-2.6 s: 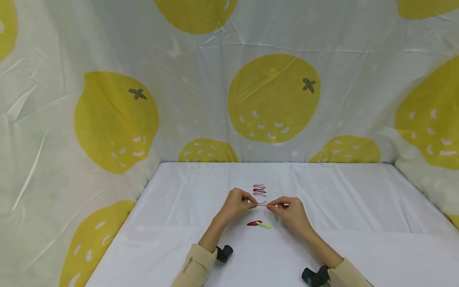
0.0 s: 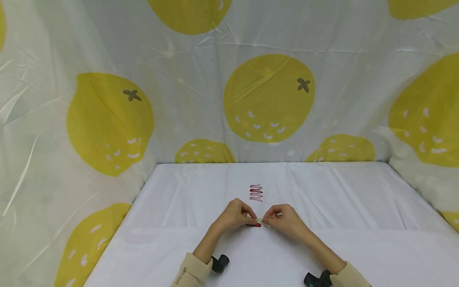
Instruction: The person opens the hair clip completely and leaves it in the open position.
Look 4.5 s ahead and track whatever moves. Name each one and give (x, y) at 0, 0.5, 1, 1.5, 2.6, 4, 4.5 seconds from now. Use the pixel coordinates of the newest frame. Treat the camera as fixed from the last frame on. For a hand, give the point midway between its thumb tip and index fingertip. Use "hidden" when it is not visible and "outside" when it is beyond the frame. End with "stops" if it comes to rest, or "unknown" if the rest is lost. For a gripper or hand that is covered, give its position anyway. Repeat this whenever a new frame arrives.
lime green snap hair clip: (259, 221) (257, 222) (256, 226) (256, 232) (261, 210) stops
left hand: (252, 222) (255, 215) (252, 222) (253, 229) (253, 212) stops
right hand: (259, 222) (255, 227) (254, 217) (255, 225) (260, 212) stops

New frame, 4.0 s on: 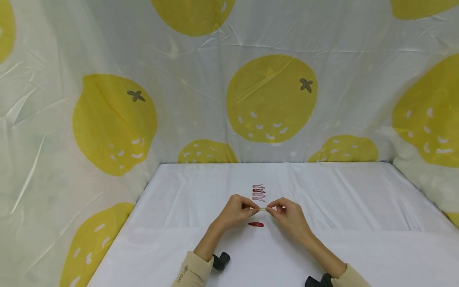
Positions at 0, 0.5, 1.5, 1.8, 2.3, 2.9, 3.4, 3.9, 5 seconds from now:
left hand: (254, 212) (253, 212) (250, 205) (249, 203) (248, 204) (240, 222) (243, 229) (244, 229) (245, 226)
right hand: (263, 211) (263, 212) (261, 207) (260, 204) (260, 205) (262, 221) (259, 228) (257, 229) (255, 227)

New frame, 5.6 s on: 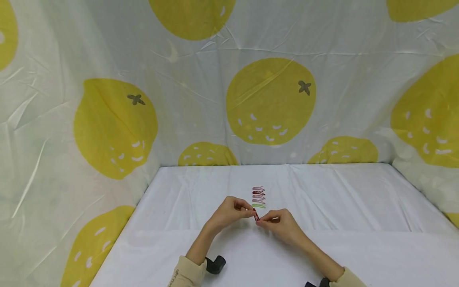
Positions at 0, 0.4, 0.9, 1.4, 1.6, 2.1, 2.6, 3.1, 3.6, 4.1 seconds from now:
red snap hair clip: (256, 215) (256, 220) (256, 228) (258, 217) (259, 215) (257, 217) (259, 214) (259, 212) stops
left hand: (250, 216) (250, 225) (250, 233) (249, 221) (249, 219) (247, 221) (249, 217) (249, 213) stops
right hand: (253, 225) (253, 224) (254, 226) (259, 218) (260, 217) (258, 221) (259, 216) stops

